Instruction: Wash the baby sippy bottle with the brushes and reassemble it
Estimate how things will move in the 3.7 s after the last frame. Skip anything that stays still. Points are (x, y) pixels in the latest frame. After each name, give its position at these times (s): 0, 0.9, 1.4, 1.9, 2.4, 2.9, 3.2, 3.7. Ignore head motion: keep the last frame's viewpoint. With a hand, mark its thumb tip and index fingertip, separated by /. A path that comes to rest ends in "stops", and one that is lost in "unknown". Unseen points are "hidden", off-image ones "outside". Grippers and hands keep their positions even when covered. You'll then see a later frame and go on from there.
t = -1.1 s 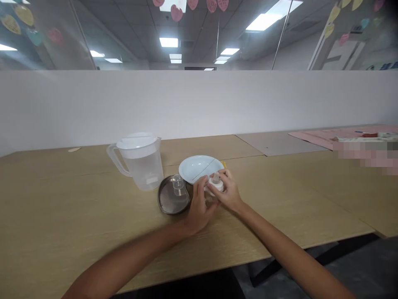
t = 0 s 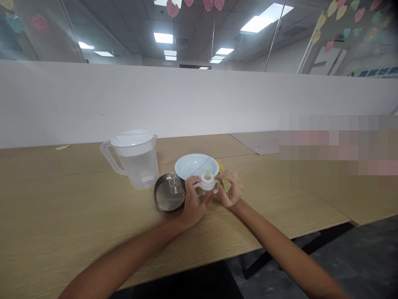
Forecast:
clear dome cap: (175, 184) (175, 184) (185, 181) (196, 177) (206, 174) stops
left hand: (211, 193)/(200, 181) (211, 194)/(199, 175) (181, 176)/(173, 158) (173, 172)/(175, 152) (209, 183)/(212, 170) stops
right hand: (219, 186)/(218, 177) (207, 184)/(206, 176) (204, 185)/(207, 175) (204, 185)/(208, 172) (205, 186)/(214, 164) (205, 186)/(211, 167) stops

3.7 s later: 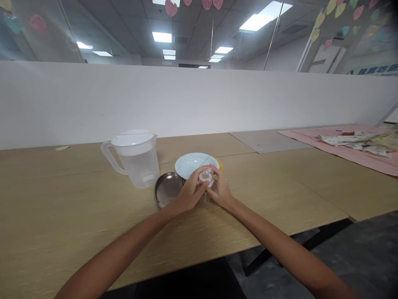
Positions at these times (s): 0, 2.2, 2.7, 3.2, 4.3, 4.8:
right hand: (204, 184)/(210, 166) (202, 186)/(210, 167) (202, 185)/(208, 165) (202, 185)/(209, 166) (200, 187)/(206, 175) (200, 187)/(203, 178)

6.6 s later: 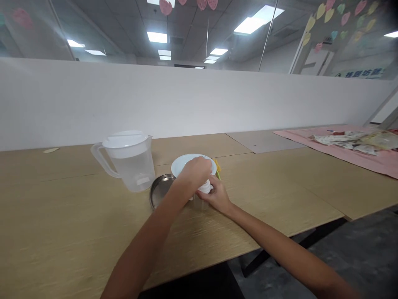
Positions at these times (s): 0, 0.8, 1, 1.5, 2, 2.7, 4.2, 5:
white screw collar ring: hidden (204, 169) (202, 164) (175, 149) (177, 158) (192, 154) (194, 148) (202, 170)
translucent silicone nipple: hidden hidden (201, 158) (170, 147) (174, 155) (189, 146) (177, 139) hidden
weighted straw with round connector: hidden (205, 182) (205, 180) (204, 160) (202, 154) hidden hidden hidden
right hand: (196, 191)/(200, 184) (197, 190)/(202, 180) (200, 186)/(200, 178) (206, 161)/(204, 162) (202, 153)/(204, 153) (189, 162)/(181, 150) (200, 152)/(181, 140) (205, 178)/(204, 172)

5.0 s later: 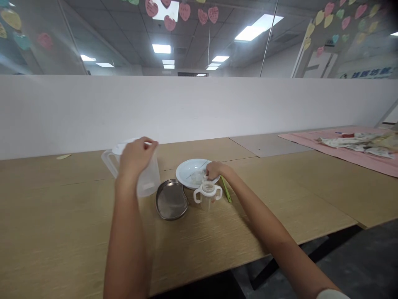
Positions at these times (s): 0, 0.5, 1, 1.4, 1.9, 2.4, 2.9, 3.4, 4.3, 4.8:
translucent lidded pitcher: (143, 173) (143, 169) (143, 166) (149, 155) (153, 150) (151, 146) (145, 148) (153, 161) (151, 156) (146, 160)
right hand: (210, 182)/(208, 177) (226, 160)/(224, 162) (234, 170)/(232, 171) (230, 173)/(229, 174) stops

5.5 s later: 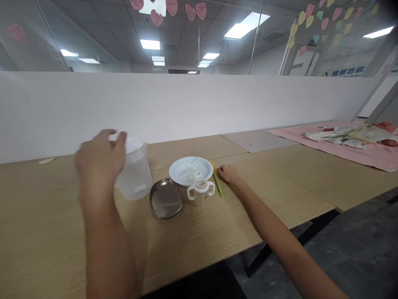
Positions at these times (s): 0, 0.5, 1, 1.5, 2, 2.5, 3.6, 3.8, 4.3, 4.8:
clear dome cap: (187, 174) (187, 174) (187, 174) (187, 174) (187, 174) (187, 174) (187, 174) (187, 174) (187, 167) (187, 159)
weighted straw with round connector: hidden hidden hidden (186, 152) (189, 147) (188, 144) (162, 186) (163, 189) hidden hidden
yellow sponge brush with green handle: (217, 179) (217, 178) (224, 155) (203, 156) (206, 157) (204, 161) stops
left hand: (124, 135)/(118, 134) (199, 176)/(197, 179) (196, 172)/(196, 169) (185, 143)/(184, 145) (194, 147)/(192, 144) (191, 142)/(193, 142) (163, 184)/(164, 183) (168, 180)/(167, 180) (187, 174)/(189, 175) (194, 166)/(191, 150)
right hand: (219, 169)/(221, 174) (214, 176)/(219, 183) (224, 162)/(224, 166) (211, 163)/(208, 161) (210, 165)/(208, 161) (210, 166)/(207, 166) (214, 163)/(215, 164) (215, 163)/(215, 165) (214, 163)/(215, 166) (211, 165)/(213, 169)

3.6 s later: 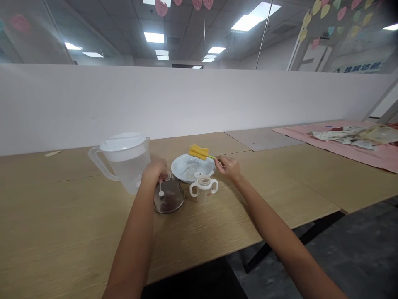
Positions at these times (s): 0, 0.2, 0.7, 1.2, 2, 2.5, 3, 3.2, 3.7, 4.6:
clear dome cap: (188, 173) (188, 173) (189, 164) (189, 155) (192, 152) (164, 176) (165, 182) stops
left hand: (165, 180)/(166, 179) (169, 175)/(168, 176) (188, 170)/(190, 172) (196, 162)/(193, 146) (199, 162)/(200, 148) (168, 178)/(170, 173) (169, 178)/(174, 166) (185, 170)/(187, 169) (186, 160)/(186, 158) (191, 171)/(191, 170)
right hand: (216, 160)/(217, 161) (217, 160)/(217, 162) (216, 160)/(217, 163) (213, 162)/(215, 166) (211, 160)/(216, 168) (211, 161)/(218, 167) (211, 161)/(217, 167) (211, 162)/(217, 167) (210, 165)/(217, 171) (215, 160)/(220, 167)

